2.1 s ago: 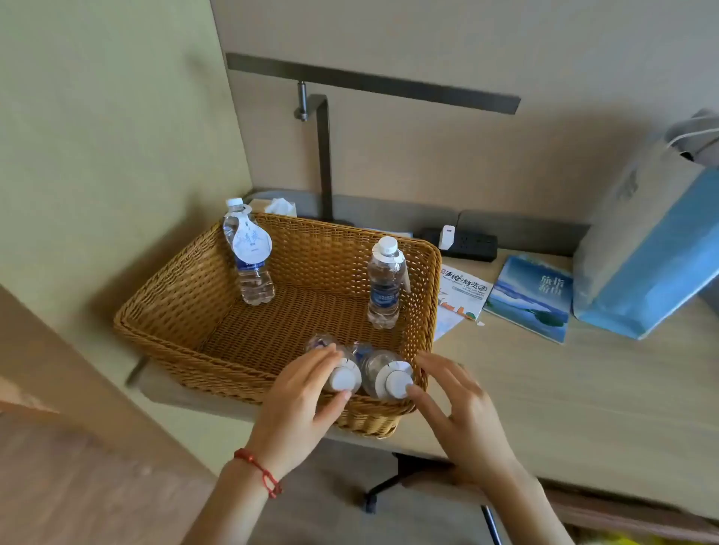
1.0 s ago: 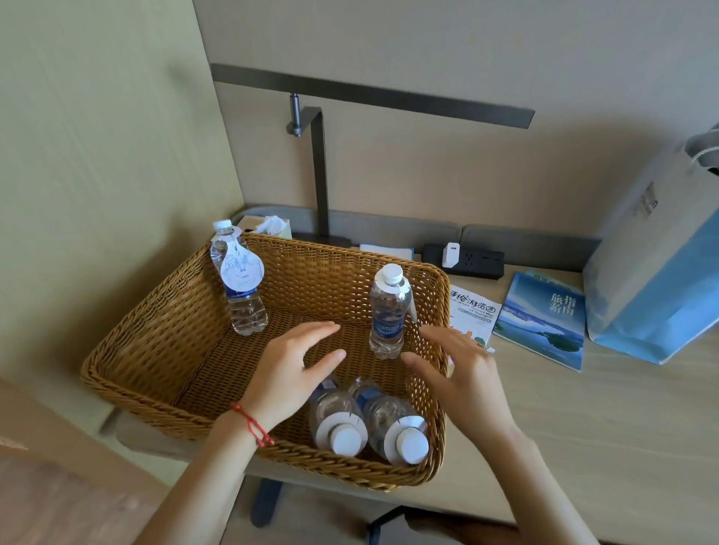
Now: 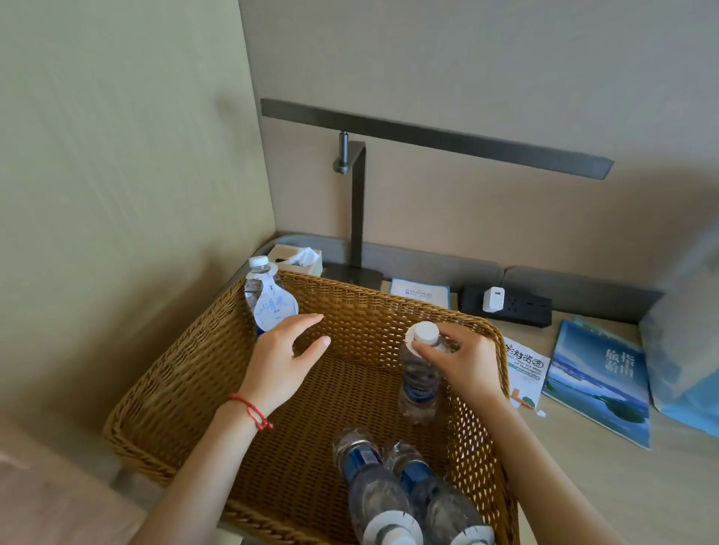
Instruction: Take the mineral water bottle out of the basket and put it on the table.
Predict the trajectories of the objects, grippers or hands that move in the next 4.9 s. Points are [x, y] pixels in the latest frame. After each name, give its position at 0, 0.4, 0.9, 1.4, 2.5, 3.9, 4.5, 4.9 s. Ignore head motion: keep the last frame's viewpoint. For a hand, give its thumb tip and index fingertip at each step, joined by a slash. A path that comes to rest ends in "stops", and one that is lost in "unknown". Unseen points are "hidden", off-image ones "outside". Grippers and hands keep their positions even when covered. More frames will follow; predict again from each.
clear water bottle with blue label: [263, 301] [263, 301] [272, 323] [273, 327] [445, 284] [701, 461] [693, 460] [692, 454]
clear water bottle with blue label: [421, 373] [378, 366] [381, 365] [387, 366] [591, 333] outside outside outside
white paper bottle neck tag: [274, 305] [274, 305] [272, 311] [257, 320] [426, 279] [699, 466] [699, 470] outside
white paper bottle neck tag: [412, 342] [405, 358] [381, 328] [390, 327] [656, 316] outside outside hidden
left hand: [326, 335]/[322, 309] [262, 283]/[257, 268] [275, 265]/[263, 259] [278, 276]/[274, 265] [470, 198]/[460, 171] outside outside outside/[712, 386]
right hand: [417, 344]/[428, 323] [383, 333]/[390, 305] [381, 336]/[389, 305] [391, 336]/[399, 308] [634, 256]/[661, 242] outside outside outside

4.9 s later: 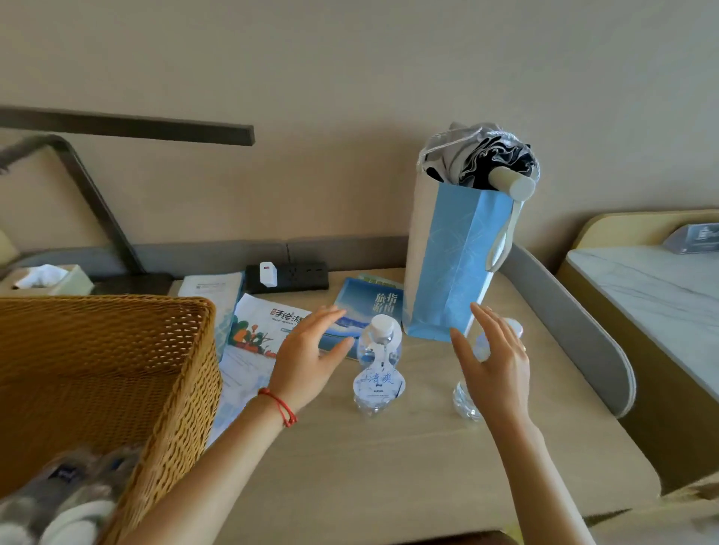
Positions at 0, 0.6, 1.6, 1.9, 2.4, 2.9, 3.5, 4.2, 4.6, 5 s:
clear water bottle with blue label: [45, 497] [45, 497] [85, 512] [89, 513] [108, 502] [98, 478] [85, 428] [44, 434] [53, 432] [54, 434]
clear water bottle with blue label: [99, 494] [99, 494] [99, 494] [138, 499] [138, 505] [140, 505] [105, 441] [118, 425] [122, 424] [111, 429]
white paper bottle neck tag: [11, 534] [11, 534] [26, 541] [24, 544] [50, 540] [41, 508] [29, 456] outside outside outside
white paper bottle neck tag: [79, 521] [79, 521] [79, 521] [76, 536] [75, 533] [76, 526] [47, 422] [64, 395] [68, 391] [51, 397]
left hand: [349, 336]/[344, 307] [82, 388]/[87, 349] outside/[41, 511] outside/[36, 509] outside/[51, 506] outside/[40, 476] outside/[18, 394] outside outside outside
right hand: [451, 333]/[471, 306] [209, 386]/[223, 354] outside/[80, 508] outside/[76, 514] outside/[86, 510] [58, 540]/[82, 505] [27, 425]/[52, 395] [44, 400]/[78, 366] [44, 400]/[83, 363] [27, 408]/[55, 376]

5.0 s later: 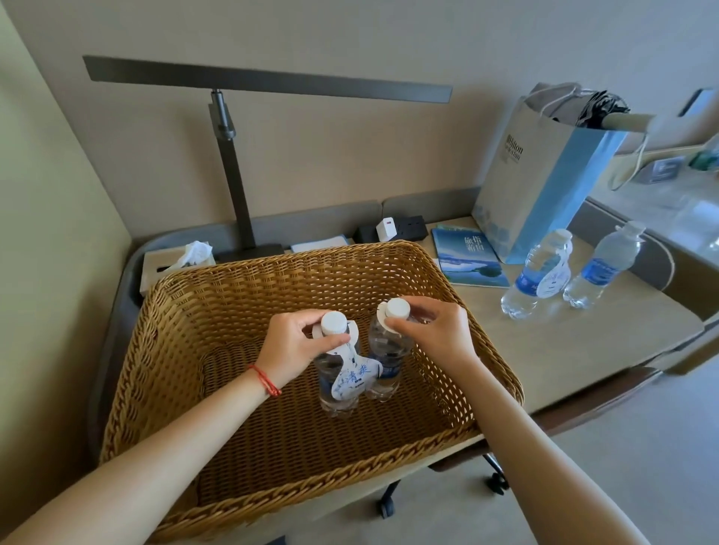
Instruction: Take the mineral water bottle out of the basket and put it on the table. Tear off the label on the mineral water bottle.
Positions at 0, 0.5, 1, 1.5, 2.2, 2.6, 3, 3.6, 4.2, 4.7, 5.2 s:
clear water bottle with blue label: [336, 365] [330, 328] [457, 263] [676, 306] [570, 300] [562, 304] [550, 318] stops
clear water bottle with blue label: [389, 348] [417, 327] [599, 264] outside [704, 294] [675, 278] [676, 280] [668, 284] [675, 281] [625, 296] [624, 297]
white paper bottle neck tag: [354, 372] [368, 322] [520, 251] outside [606, 298] [597, 297] [581, 310] [588, 320] stops
white paper bottle neck tag: [385, 316] [426, 279] [628, 190] outside [705, 269] [670, 258] [667, 261] [661, 265] [679, 268] [665, 269] [678, 258]
left hand: [349, 336]/[345, 315] [349, 271]/[345, 251] [497, 183]/[489, 163] [717, 229]/outside [602, 265]/[583, 247] [582, 272]/[569, 255] [565, 288]/[552, 273] [570, 289]/[558, 274] [667, 272]/[646, 259] [649, 296]/[606, 278] [645, 296]/[614, 274]
right hand: [386, 322]/[393, 296] [426, 275]/[438, 253] [619, 184]/[650, 160] outside [699, 265]/[702, 251] [652, 261]/[660, 254] [641, 270]/[658, 256] [640, 273]/[647, 259] [643, 258]/[644, 260] [623, 261]/[610, 264] [637, 254]/[644, 257]

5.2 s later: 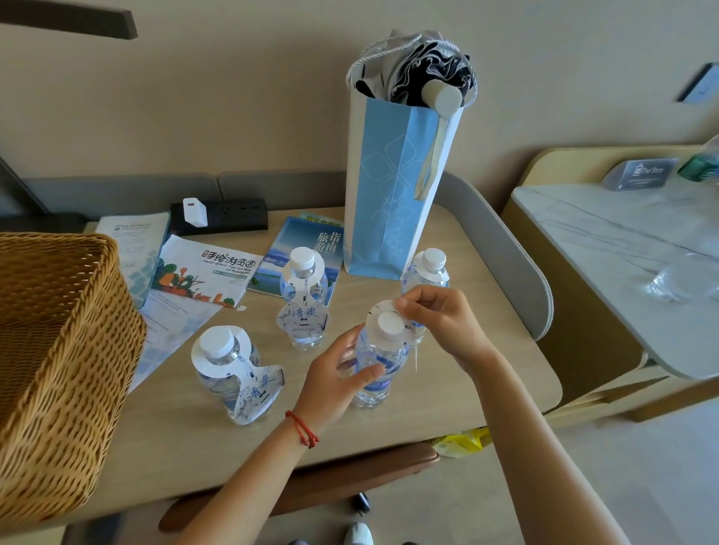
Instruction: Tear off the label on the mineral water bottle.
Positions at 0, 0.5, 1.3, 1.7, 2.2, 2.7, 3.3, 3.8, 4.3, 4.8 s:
white paper bottle neck tag: [440, 278] [440, 278] [440, 278] [440, 278] [440, 278] [440, 278] [436, 276] [442, 268] [440, 249] [476, 315]
white paper bottle neck tag: [401, 326] [461, 368] [461, 365] [469, 372] stops
left hand: [387, 367]/[372, 324] [384, 369]/[371, 327] [390, 367]/[370, 324] [377, 363]/[368, 323] [379, 308]/[378, 282] [420, 279]/[412, 259] [423, 293]/[421, 261] [423, 293]/[418, 262] [428, 290]/[423, 261] [428, 292]/[424, 259]
right hand: [395, 302]/[394, 310] [456, 334]/[454, 348] [451, 341]/[450, 345] [463, 332]/[463, 338] [470, 306]/[464, 313] [453, 275]/[445, 286] [440, 272]/[440, 285] [448, 261]/[444, 272] [452, 245]/[446, 260] [477, 318]/[474, 326]

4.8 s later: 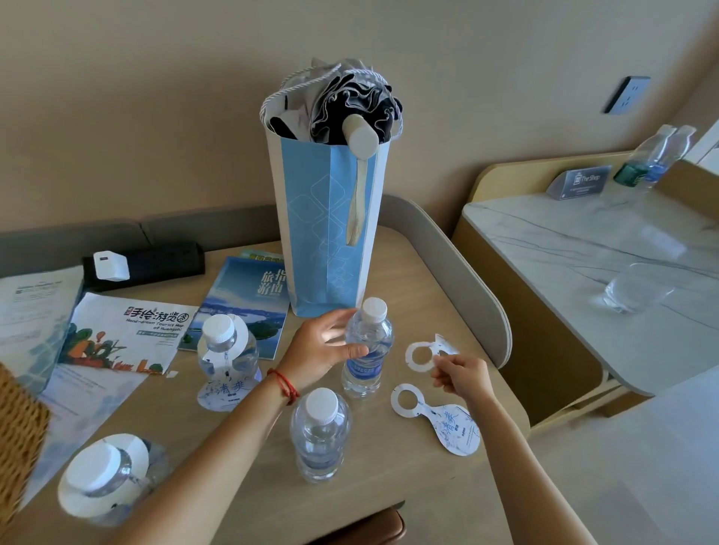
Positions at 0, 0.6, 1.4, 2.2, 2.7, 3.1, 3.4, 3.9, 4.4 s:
white paper bottle neck tag: [228, 387] [228, 387] [228, 387] [238, 379] [219, 361] [334, 345] [407, 390] [391, 422] [381, 434]
white paper bottle neck tag: [435, 352] [418, 371] [426, 366] stops
left hand: [372, 349]/[366, 309] [349, 334]/[345, 310] [198, 355]/[200, 318] [197, 362]/[227, 323] [212, 365]/[225, 333] [209, 352]/[214, 324] [224, 356]/[224, 315] [221, 358]/[224, 321] [197, 353]/[204, 323]
right hand: [435, 358]/[432, 368] [416, 329]/[409, 346] [256, 312]/[263, 329] [230, 314]/[225, 323] [243, 295]/[238, 309] [395, 294]/[377, 306] [458, 356]/[448, 361] [427, 384]/[422, 395] [397, 338]/[394, 342]

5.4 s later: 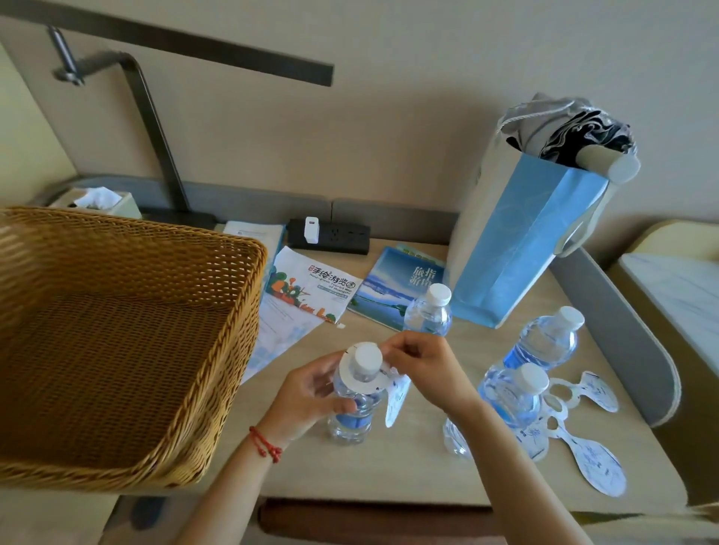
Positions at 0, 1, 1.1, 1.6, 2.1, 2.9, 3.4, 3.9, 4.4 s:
clear water bottle with blue label: [355, 398] [358, 397] [358, 399] [358, 403] [355, 409] [342, 386] stops
white paper bottle neck tag: [391, 393] [392, 390] [391, 394] [386, 401] [382, 401] [409, 444] [400, 458] [417, 461] [417, 461]
left hand: [366, 405]/[359, 355] [366, 410]/[361, 357] [366, 412]/[360, 359] [373, 419]/[350, 365] [383, 419]/[353, 368] [350, 402]/[330, 351] [352, 401]/[331, 351] [354, 400]/[335, 348] [368, 395]/[346, 343]
right hand: [380, 349]/[376, 351] [375, 342]/[373, 352] [378, 344]/[376, 353] [375, 352]/[371, 361] [366, 337]/[365, 351] [418, 394]/[414, 403] [408, 403]/[409, 396] [493, 405]/[502, 400] [476, 404]/[518, 373]

